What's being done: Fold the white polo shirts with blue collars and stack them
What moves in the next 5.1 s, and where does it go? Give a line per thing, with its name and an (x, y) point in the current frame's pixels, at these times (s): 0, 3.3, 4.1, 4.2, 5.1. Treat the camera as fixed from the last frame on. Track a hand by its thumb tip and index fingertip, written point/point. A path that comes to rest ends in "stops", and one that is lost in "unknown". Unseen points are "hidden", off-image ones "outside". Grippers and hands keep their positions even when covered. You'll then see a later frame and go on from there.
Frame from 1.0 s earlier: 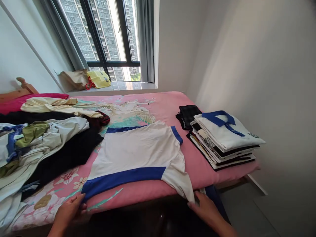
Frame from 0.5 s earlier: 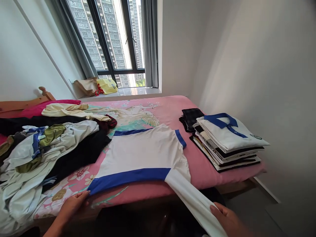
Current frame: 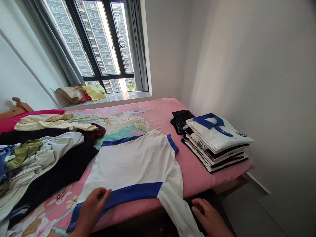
left hand: (112, 191)/(108, 194) (155, 159)/(151, 151) stops

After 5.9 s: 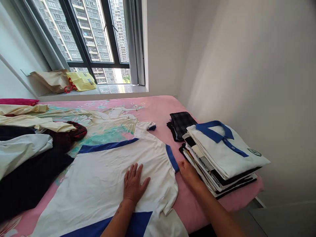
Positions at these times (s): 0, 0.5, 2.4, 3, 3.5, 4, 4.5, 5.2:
white long-sleeved polo shirt with blue collar and side panels: (117, 179) (115, 182) (117, 185) (116, 188) (120, 185) (115, 188) (117, 186) (119, 185)
left hand: (146, 177)/(142, 165) (145, 176)/(141, 165) outside (150, 182)/(149, 167) (111, 187)/(107, 174) (54, 203)/(49, 210) (67, 199)/(68, 189) (74, 195)/(69, 184)
right hand: (179, 160)/(179, 164) (177, 165)/(178, 169) (183, 168)/(182, 167) (155, 168)/(155, 159) (155, 173)/(157, 161) (155, 174)/(157, 162) (154, 174)/(156, 162) (87, 198)/(92, 182)

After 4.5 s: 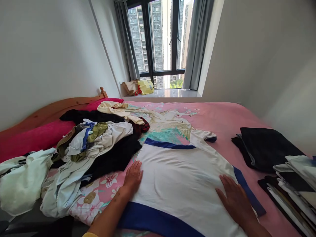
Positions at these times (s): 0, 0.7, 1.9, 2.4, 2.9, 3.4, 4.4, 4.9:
right hand: (218, 190)/(220, 177) (157, 179)/(158, 168) (156, 186)/(153, 174) (179, 174)/(179, 165) (193, 155)/(197, 149) (217, 170)/(219, 164) (220, 148)/(219, 147) (218, 146)/(220, 147)

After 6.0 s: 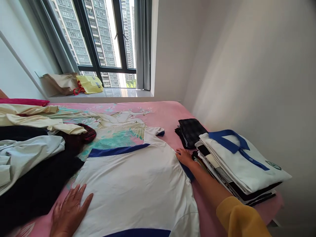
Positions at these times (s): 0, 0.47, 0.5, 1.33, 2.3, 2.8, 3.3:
white long-sleeved polo shirt with blue collar and side panels: (130, 188) (129, 188) (128, 188) (134, 189) (139, 185) (136, 191) (134, 204)
left hand: (89, 194)/(85, 185) (90, 194)/(85, 185) (90, 194)/(85, 185) (118, 187)/(118, 178) (191, 189)/(191, 176) outside outside
right hand: (177, 153)/(177, 151) (171, 161)/(171, 153) (170, 164)/(170, 155) (202, 201)/(202, 207) unknown

